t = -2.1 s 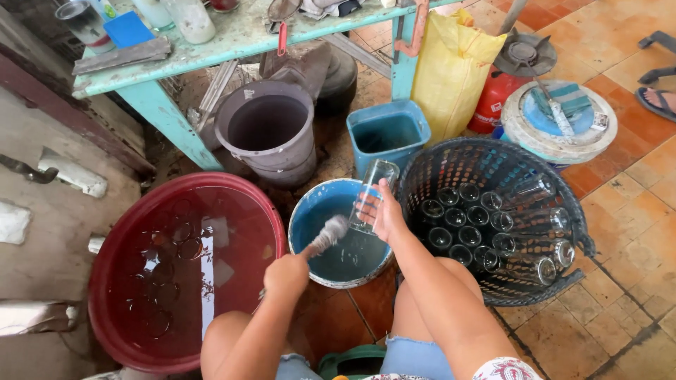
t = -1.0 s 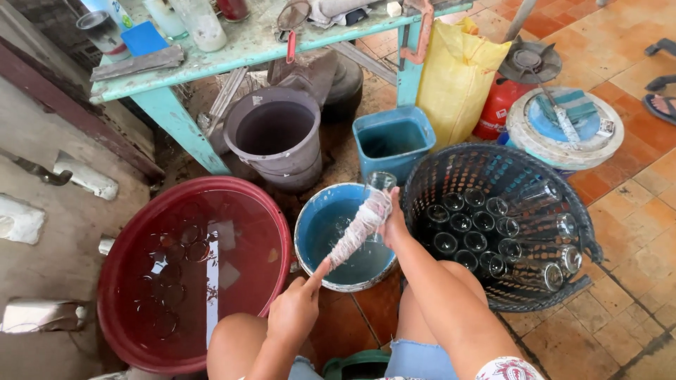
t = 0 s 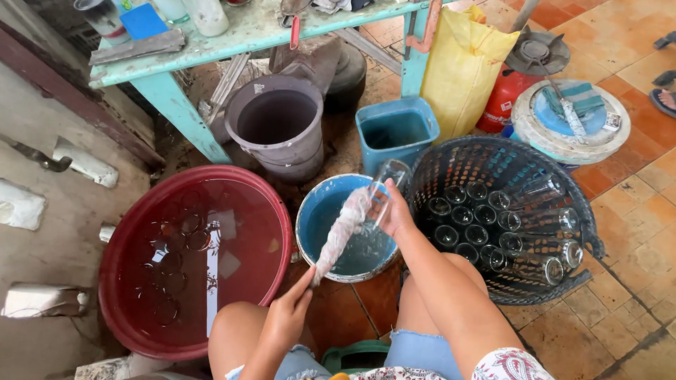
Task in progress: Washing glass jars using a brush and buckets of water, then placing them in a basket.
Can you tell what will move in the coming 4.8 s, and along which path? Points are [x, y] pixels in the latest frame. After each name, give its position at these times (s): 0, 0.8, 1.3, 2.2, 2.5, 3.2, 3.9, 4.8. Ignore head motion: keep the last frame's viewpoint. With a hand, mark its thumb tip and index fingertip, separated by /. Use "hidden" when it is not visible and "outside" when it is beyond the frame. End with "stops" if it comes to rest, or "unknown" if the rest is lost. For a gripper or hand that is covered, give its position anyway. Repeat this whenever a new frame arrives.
cloth-wrapped bottle brush: [334, 246] [342, 249] [341, 238] [326, 244] [329, 248] [328, 226] [336, 237] [337, 244]
clear glass jar: [384, 191] [383, 191] [394, 182] [395, 192] [400, 189] [385, 193] [392, 192] [392, 192]
left hand: [308, 290]/[313, 265] [308, 288]/[318, 261] [316, 283]/[321, 257] [306, 269]/[322, 252] [303, 270]/[311, 259] [282, 251]/[297, 243] [311, 271]/[317, 266] [313, 276]/[313, 272]
right hand: [388, 178]/[373, 186] [393, 180]/[377, 183] [415, 173]/[386, 174] [409, 174]/[395, 188] [413, 173]/[396, 188] [388, 181]/[383, 196] [399, 177]/[391, 190] [397, 176]/[395, 189]

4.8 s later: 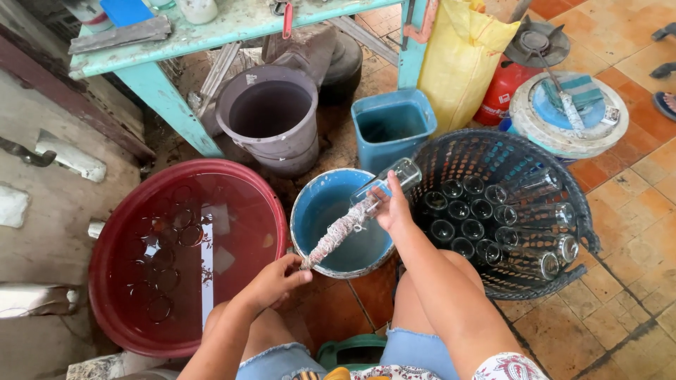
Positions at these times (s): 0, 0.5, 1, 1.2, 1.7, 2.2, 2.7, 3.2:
cloth-wrapped bottle brush: [331, 241] [332, 241] [326, 230] [328, 226] [306, 233] [320, 238] [326, 215] [295, 206]
clear glass jar: [387, 187] [383, 187] [385, 187] [387, 184] [394, 180] [381, 187] [363, 195] [368, 196]
left hand: [306, 273]/[306, 269] [312, 281]/[305, 254] [314, 272]/[306, 254] [309, 256]/[305, 251] [286, 261]/[289, 262] [299, 263]/[304, 249] [295, 255]/[302, 235] [271, 249]/[275, 226]
right hand: [392, 171]/[390, 184] [385, 172]/[391, 184] [389, 170]/[388, 183] [387, 171]/[388, 183] [407, 164]/[394, 173] [360, 194]/[390, 170] [350, 214]/[370, 181] [351, 200]/[371, 175]

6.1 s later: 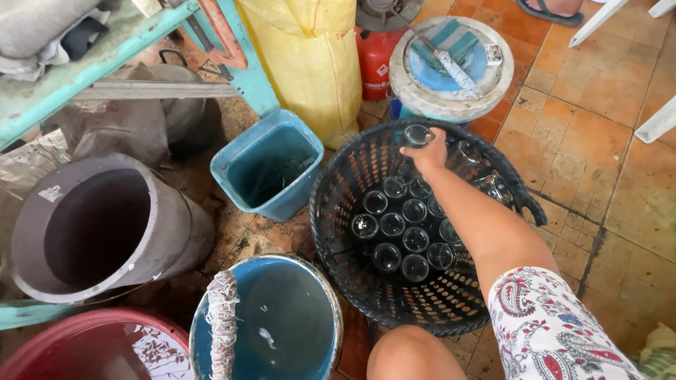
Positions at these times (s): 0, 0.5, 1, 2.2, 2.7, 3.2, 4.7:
cloth-wrapped bottle brush: hidden hidden [228, 352] outside [214, 374] [226, 364] outside
right hand: [401, 151]/[432, 130] [404, 150]/[435, 130] [425, 215]/[432, 200] [281, 353]/[289, 341] [279, 343]/[287, 330] stops

